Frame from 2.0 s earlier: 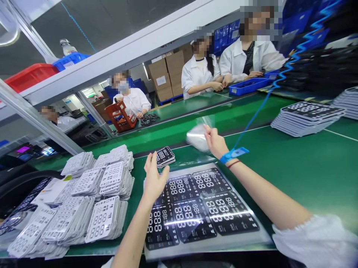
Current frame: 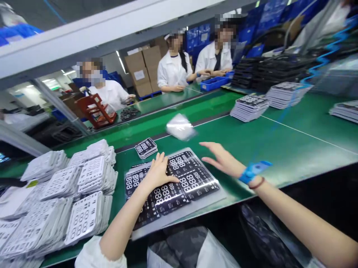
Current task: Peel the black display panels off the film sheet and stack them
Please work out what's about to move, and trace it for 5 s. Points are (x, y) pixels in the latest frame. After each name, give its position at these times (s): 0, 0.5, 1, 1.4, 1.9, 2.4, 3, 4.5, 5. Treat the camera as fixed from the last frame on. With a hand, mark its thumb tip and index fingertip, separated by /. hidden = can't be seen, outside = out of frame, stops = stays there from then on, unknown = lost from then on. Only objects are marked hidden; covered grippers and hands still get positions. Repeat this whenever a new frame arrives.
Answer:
black display panel: (181, 162) (182, 164) (166, 157) (165, 147) (166, 143) (163, 152) (163, 153) (145, 143) (145, 148)
white plastic display plate: hidden hidden (92, 168) (126, 145) (152, 149) (160, 155) (160, 154) hidden hidden
left hand: (179, 181)/(168, 157) (180, 183)/(170, 161) (114, 164)/(91, 167) (140, 150)/(112, 137) (146, 145)/(165, 143) (147, 145)/(158, 140) (148, 146)/(160, 141) (141, 143)/(135, 139) (141, 149)/(135, 141)
right hand: (205, 157)/(201, 146) (179, 151)/(184, 152) (170, 147)/(175, 150) (172, 142)/(175, 144) (172, 140)/(176, 142) (169, 147)/(176, 145) (169, 149)/(175, 147) (187, 126)/(188, 132) (189, 125)/(192, 130)

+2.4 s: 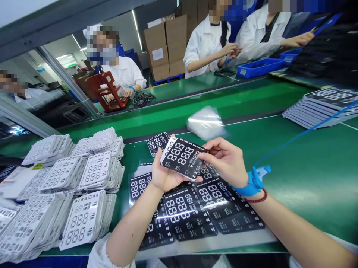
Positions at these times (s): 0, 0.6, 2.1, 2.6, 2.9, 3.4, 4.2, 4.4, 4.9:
black display panel: (184, 158) (184, 158) (158, 138) (158, 143) stops
black display panel: hidden hidden hidden hidden (173, 183) (173, 183) (173, 183) (174, 180) (185, 176)
small clear backing film: hidden hidden (211, 130) (208, 128) (202, 123) hidden hidden hidden hidden
left hand: (162, 144)/(176, 138) (163, 145)/(178, 139) (153, 137)/(146, 130) (153, 144)/(145, 133) (180, 202)/(167, 163) (184, 196)/(164, 155) (182, 188)/(163, 156) (181, 186)/(164, 156) (166, 173)/(162, 155)
right hand: (197, 154)/(205, 151) (195, 156)/(203, 154) (227, 125)/(224, 133) (228, 123)/(227, 129) (199, 126)/(200, 125) (178, 164)/(176, 161) (179, 165)/(176, 165) (178, 166)/(173, 159) (194, 150)/(189, 153)

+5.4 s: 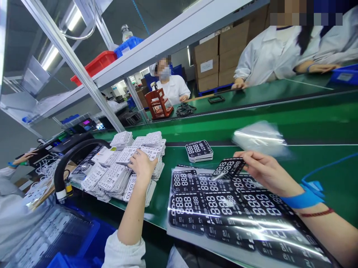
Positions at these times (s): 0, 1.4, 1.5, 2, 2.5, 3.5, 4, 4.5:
black display panel: (229, 168) (237, 142) (225, 149) (220, 158) (221, 160) (229, 166) (227, 165) hidden
white plastic display plate: (145, 156) (215, 158) (212, 157) (215, 161) (216, 162) hidden hidden hidden
left hand: (156, 158)/(138, 148) (205, 155)/(219, 146) (203, 151)/(217, 146) (200, 147)/(226, 147) (199, 147)/(224, 147) (222, 155)/(231, 154) (226, 151)/(229, 150) unknown
right hand: (242, 156)/(237, 158) (248, 150)/(252, 154) (240, 155)/(247, 156) (233, 161)/(241, 162) (233, 162)/(242, 163) (221, 178)/(233, 174) (233, 161)/(237, 171) (271, 139)/(271, 148)

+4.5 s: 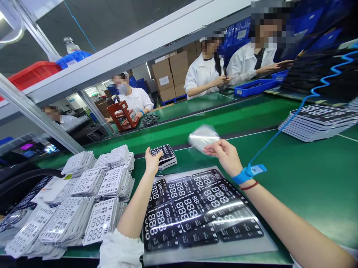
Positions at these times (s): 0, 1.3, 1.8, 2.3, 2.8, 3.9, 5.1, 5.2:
black display panel: (208, 179) (208, 179) (207, 182) (206, 176) (206, 169) (189, 162) (187, 168) (187, 168)
white plastic display plate: hidden hidden hidden (115, 184) (116, 180) (186, 169) stops
right hand: (210, 143)/(212, 149) (205, 174)/(209, 172) (207, 179)/(205, 173) unknown

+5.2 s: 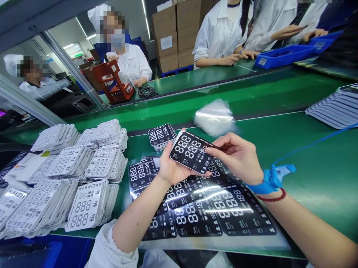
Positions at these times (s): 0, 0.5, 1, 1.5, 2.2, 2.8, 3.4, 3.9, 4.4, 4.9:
black display panel: (192, 153) (193, 154) (203, 148) (200, 145) (201, 151) (203, 149) (152, 129) (158, 129) stops
small clear backing film: hidden hidden hidden hidden hidden hidden (218, 123) (227, 117) (218, 120) (213, 119)
left hand: (173, 139)/(187, 131) (180, 142)/(186, 130) (204, 146)/(199, 138) (206, 141)/(195, 136) (213, 139)/(203, 135) (217, 137)/(203, 134) (152, 126)/(145, 116) (156, 126)/(143, 121) (180, 186)/(172, 156) (184, 219)/(169, 171)
right hand: (206, 149)/(215, 149) (200, 150)/(209, 152) (197, 175)/(203, 175) (196, 169)/(199, 172) (198, 166)/(205, 166) (197, 170)/(208, 164) (228, 124)/(223, 132) (234, 118)/(219, 121) (244, 114)/(228, 119) (196, 131)/(197, 121)

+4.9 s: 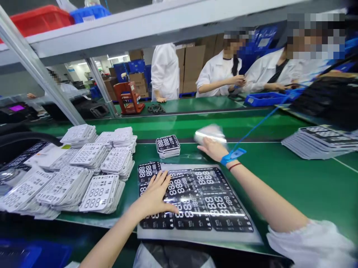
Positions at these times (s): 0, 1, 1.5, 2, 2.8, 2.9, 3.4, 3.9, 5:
black display panel: (209, 179) (197, 166) (188, 159) (191, 149) (195, 149) (196, 151) (190, 160) (191, 161) (188, 162)
white plastic display plate: hidden (116, 160) (116, 160) (139, 150) (182, 160) (183, 162) (184, 161) (184, 161) hidden
left hand: (181, 212)/(171, 175) (179, 210)/(177, 167) unknown
right hand: (195, 146)/(197, 138) (208, 160)/(207, 164) (203, 153)/(202, 155) (206, 149)/(204, 147) (204, 151)/(209, 153) (204, 151)/(210, 154) (200, 157)/(206, 159) (200, 157)/(206, 159) (195, 159)/(200, 163)

